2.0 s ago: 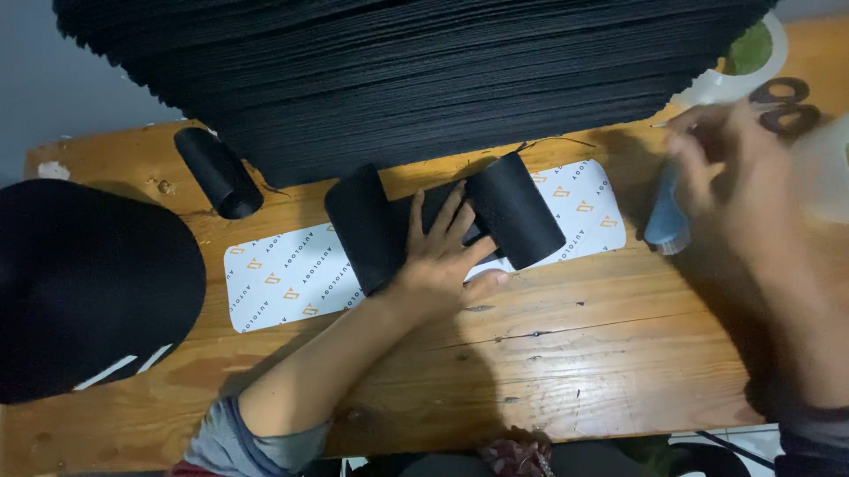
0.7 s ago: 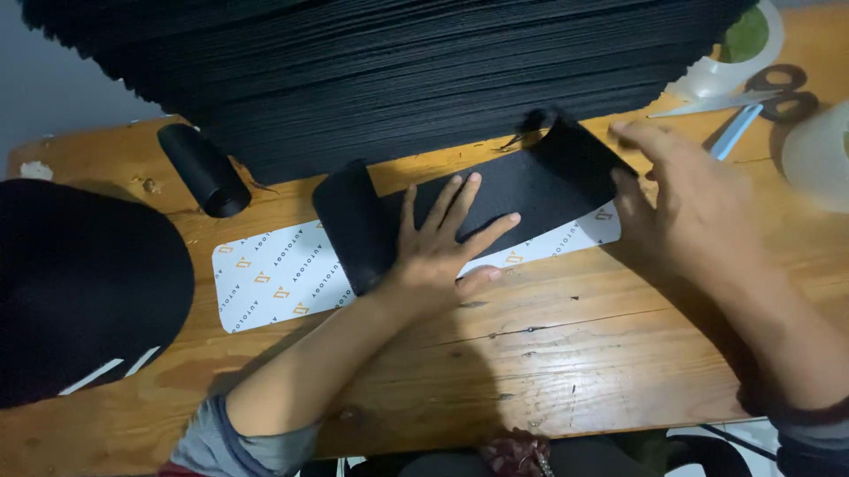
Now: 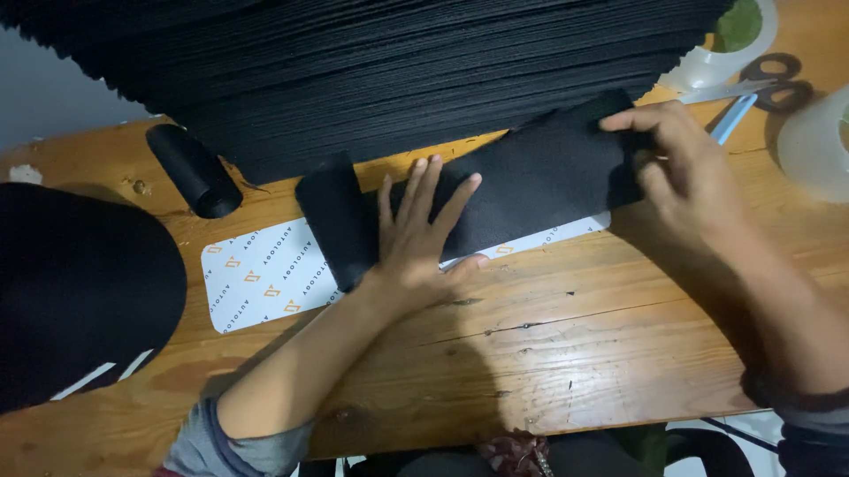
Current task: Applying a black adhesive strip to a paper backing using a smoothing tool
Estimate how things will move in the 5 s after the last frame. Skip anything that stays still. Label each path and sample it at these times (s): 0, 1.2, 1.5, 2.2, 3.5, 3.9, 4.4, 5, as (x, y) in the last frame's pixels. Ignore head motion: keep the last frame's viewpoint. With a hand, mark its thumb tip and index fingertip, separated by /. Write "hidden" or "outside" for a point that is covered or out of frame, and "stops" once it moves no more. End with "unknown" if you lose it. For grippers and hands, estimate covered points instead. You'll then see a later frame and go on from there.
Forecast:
black fabric strip: (478, 196) (456, 181) (466, 177) (480, 172) (459, 170) (465, 185) (467, 173) (470, 184)
left hand: (484, 262)/(477, 181) (331, 217)/(321, 170) (284, 208)/(279, 154) (278, 226)/(276, 220) (236, 205)/(234, 188) (246, 212)/(244, 192) (276, 220)/(316, 185) (316, 258)/(312, 199)
right hand: (652, 164)/(610, 125) (637, 136)/(630, 118) (648, 129)/(655, 128) (688, 111)/(690, 94) (669, 124)/(659, 113) (685, 148)/(654, 134) (682, 127)/(666, 127) (688, 132)/(671, 129)

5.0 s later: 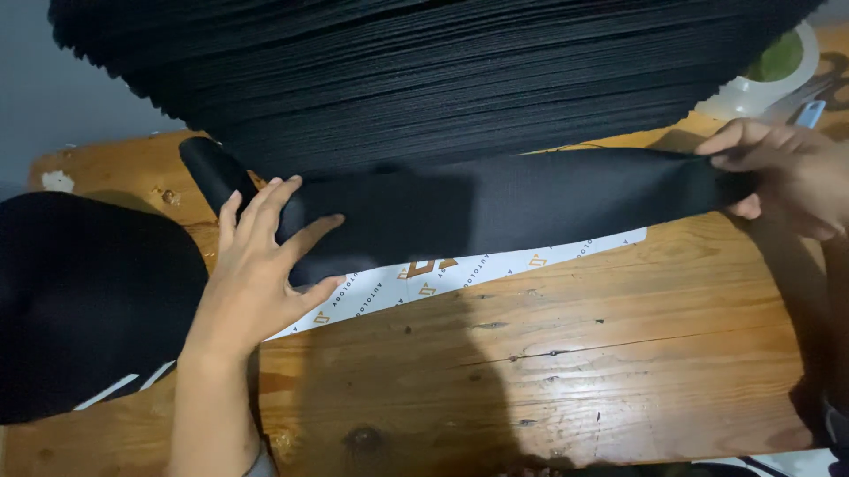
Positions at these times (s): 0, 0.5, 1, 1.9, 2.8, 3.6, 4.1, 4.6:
black fabric strip: (497, 207) (505, 218) (507, 211) (514, 172) (535, 361) (522, 257) (528, 272) (499, 247)
left hand: (341, 278)/(340, 219) (323, 257)/(321, 251) (336, 276)/(333, 269) (265, 214)/(272, 207) (300, 270)/(309, 311) (335, 272)/(343, 267) (306, 279)/(312, 286) (304, 268)/(301, 273)
right hand: (721, 159)/(703, 156) (692, 166)/(701, 149) (707, 146)/(718, 113) (751, 112)/(751, 106) (711, 248)/(729, 276) (772, 222)/(767, 235) unknown

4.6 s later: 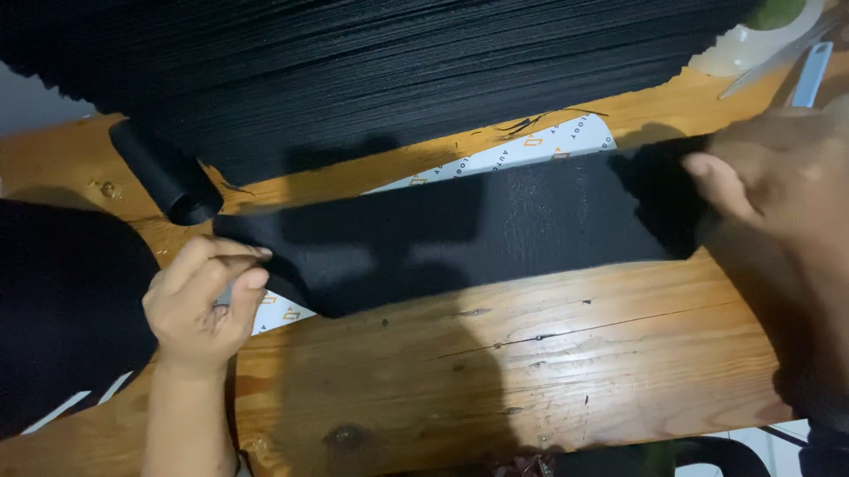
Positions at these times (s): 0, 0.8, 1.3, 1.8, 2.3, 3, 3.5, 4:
black fabric strip: (478, 229) (471, 233) (495, 227) (482, 206) (490, 182) (465, 171) (471, 179) (486, 180)
left hand: (257, 267)/(258, 271) (257, 253)/(252, 270) (251, 283)/(289, 253) (277, 265)/(285, 255) (234, 246)/(253, 234) (184, 240)/(206, 244) (233, 225)/(219, 221) (290, 260)/(266, 256)
right hand: (700, 154)/(743, 188) (689, 112)/(748, 163) (801, 116)/(742, 136) (721, 130)/(683, 138) (823, 90)/(786, 86) (761, 98)/(744, 81) (718, 145)/(738, 156) (696, 162)/(698, 156)

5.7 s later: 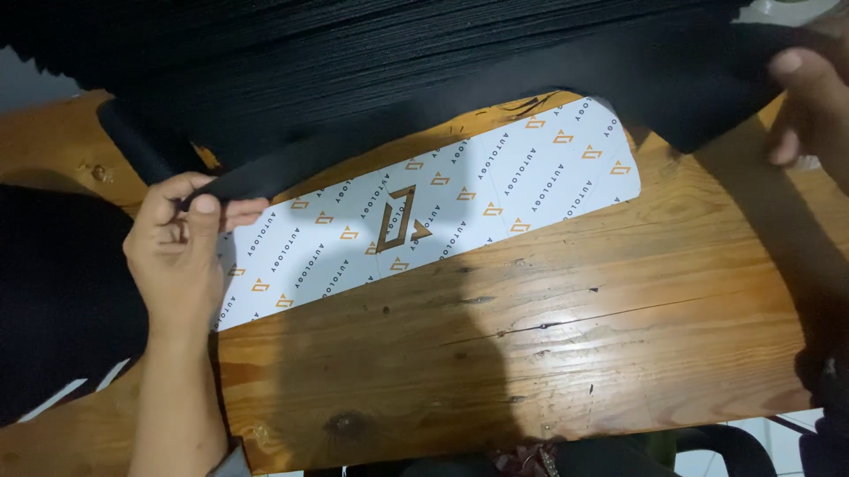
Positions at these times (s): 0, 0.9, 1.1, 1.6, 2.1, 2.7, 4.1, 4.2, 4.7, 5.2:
black fabric strip: (491, 86) (478, 210) (481, 193) (478, 171) (476, 168) (478, 171) (473, 186) (473, 189) (472, 193) (464, 203)
left hand: (209, 194)/(213, 186) (171, 232)/(208, 237) (181, 224)/(218, 234) (226, 212)/(241, 232) (276, 227)/(267, 242) (280, 229)/(272, 244) (282, 244)/(268, 251) (279, 242)/(265, 248) (278, 234)/(257, 256) (290, 239)/(251, 264)
right hand: (798, 71)/(777, 71) (769, 158)/(746, 153) (767, 144)/(750, 153) (725, 104)/(717, 126) (687, 127)/(666, 123) (688, 129)/(676, 122) (694, 140)/(683, 84) (693, 145)/(681, 92) (664, 139)/(672, 101) (659, 149)/(629, 129)

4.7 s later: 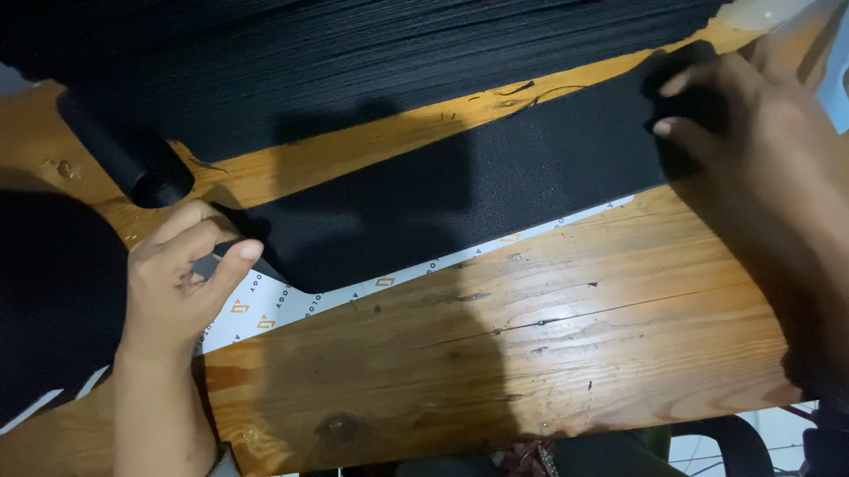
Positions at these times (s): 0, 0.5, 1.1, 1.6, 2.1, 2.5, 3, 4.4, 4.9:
black fabric strip: (464, 189) (456, 200) (458, 200) (463, 185) (486, 157) (497, 149) (489, 136) (497, 146) (493, 143)
left hand: (257, 237)/(235, 261) (271, 242)/(229, 269) (267, 234)/(230, 265) (248, 236)/(220, 259) (278, 264)/(260, 224) (217, 221)/(220, 222) (236, 223)/(222, 195) (247, 208)/(247, 206) (225, 216)/(207, 152)
right hand: (665, 129)/(674, 88) (660, 140)/(629, 118) (656, 140)/(633, 117) (666, 118)/(661, 94) (683, 112)/(741, 2) (742, 77)/(776, 37) (756, 64)/outside unknown

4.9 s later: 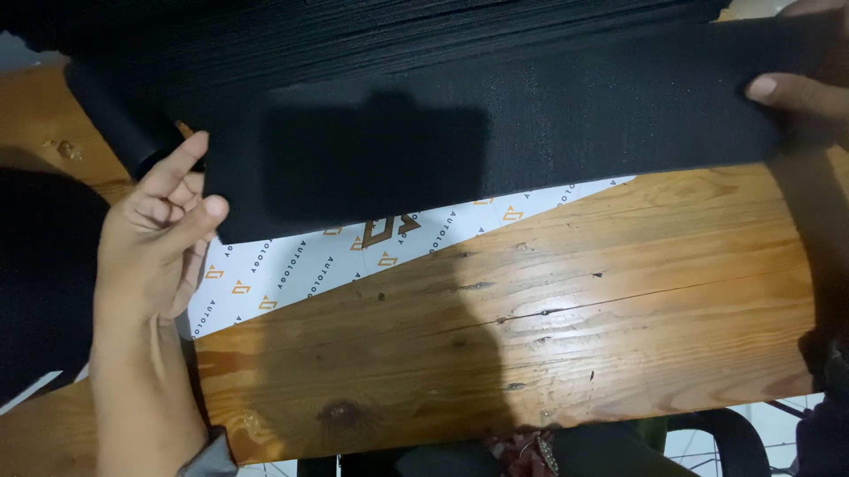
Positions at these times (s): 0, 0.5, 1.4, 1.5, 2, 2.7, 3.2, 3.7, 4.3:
black fabric strip: (497, 130) (478, 131) (481, 128) (479, 122) (481, 126) (466, 140) (326, 144) (366, 169) (464, 181)
left hand: (223, 205)/(203, 139) (210, 200)/(164, 169) (213, 183)/(178, 201) (209, 183)/(188, 143) (211, 194)/(213, 173) (204, 160)/(193, 161) (190, 157)/(180, 169) (271, 193)/(257, 173) (391, 196)/(374, 167)

